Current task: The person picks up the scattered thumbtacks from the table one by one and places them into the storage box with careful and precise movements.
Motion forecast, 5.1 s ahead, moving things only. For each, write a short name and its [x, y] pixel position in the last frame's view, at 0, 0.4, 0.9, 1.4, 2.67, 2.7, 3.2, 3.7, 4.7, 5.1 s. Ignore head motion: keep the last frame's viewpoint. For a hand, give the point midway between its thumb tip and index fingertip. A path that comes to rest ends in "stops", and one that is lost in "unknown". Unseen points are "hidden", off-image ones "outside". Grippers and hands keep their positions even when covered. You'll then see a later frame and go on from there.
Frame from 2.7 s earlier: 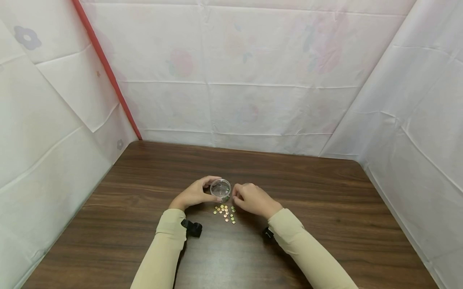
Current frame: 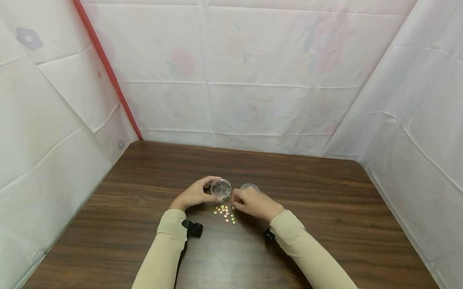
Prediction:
gold thumbtack: [233, 202] [232, 193] [228, 189] [227, 189] hidden hidden hidden hidden hidden hidden
gold thumbtack: [233, 207] [233, 207] [233, 207] [233, 207] [233, 207] [233, 207] [233, 207] [232, 207] [233, 203] [231, 192]
right hand: [227, 203] [226, 194] [222, 190] [220, 190] [227, 197] [227, 197] [226, 204] [226, 206] [226, 202] [225, 191]

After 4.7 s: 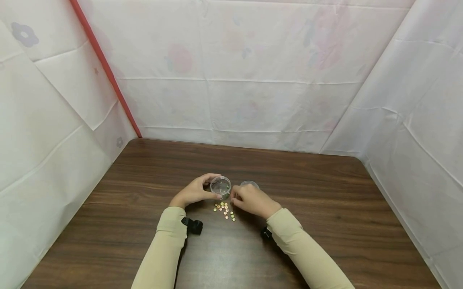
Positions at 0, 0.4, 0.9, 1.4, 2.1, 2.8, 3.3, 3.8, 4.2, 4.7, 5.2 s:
gold thumbtack: [232, 201] [231, 189] [227, 188] [222, 188] [223, 188] hidden hidden hidden hidden hidden hidden
gold thumbtack: [231, 213] [231, 213] [231, 213] [231, 213] [231, 213] [231, 213] [231, 213] [231, 213] [231, 211] [230, 209] [228, 195]
right hand: [226, 200] [225, 189] [220, 189] [215, 189] [216, 188] [222, 199] [224, 209] [225, 213] [225, 213] [225, 210] [222, 197]

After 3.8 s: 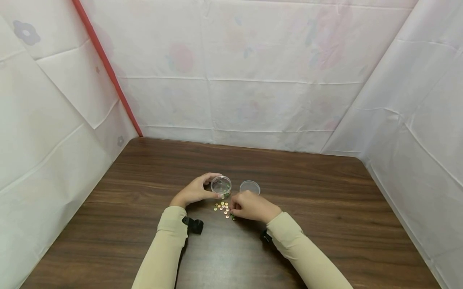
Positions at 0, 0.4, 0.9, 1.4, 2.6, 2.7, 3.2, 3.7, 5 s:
gold thumbtack: [231, 212] [232, 211] [231, 209] [229, 194] [223, 188] [223, 188] [223, 187] hidden hidden
right hand: [225, 213] [226, 213] [225, 210] [223, 196] [216, 189] [216, 189] [217, 188] [222, 192] [226, 214]

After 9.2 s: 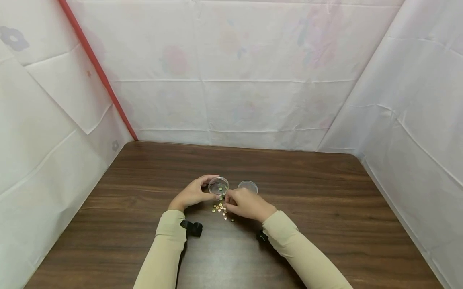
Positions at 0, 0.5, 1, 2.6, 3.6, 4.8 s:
gold thumbtack: [232, 220] [232, 220] [231, 219] hidden [223, 185] hidden
right hand: [219, 205] [223, 218] [225, 220] unknown

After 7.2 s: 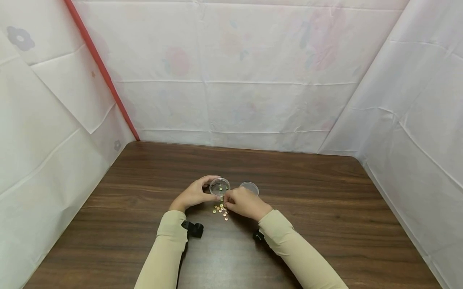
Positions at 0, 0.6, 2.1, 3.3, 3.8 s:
gold thumbtack: [226, 204] [225, 192] stops
right hand: [219, 205] [219, 193] [217, 186] [221, 206] [220, 219]

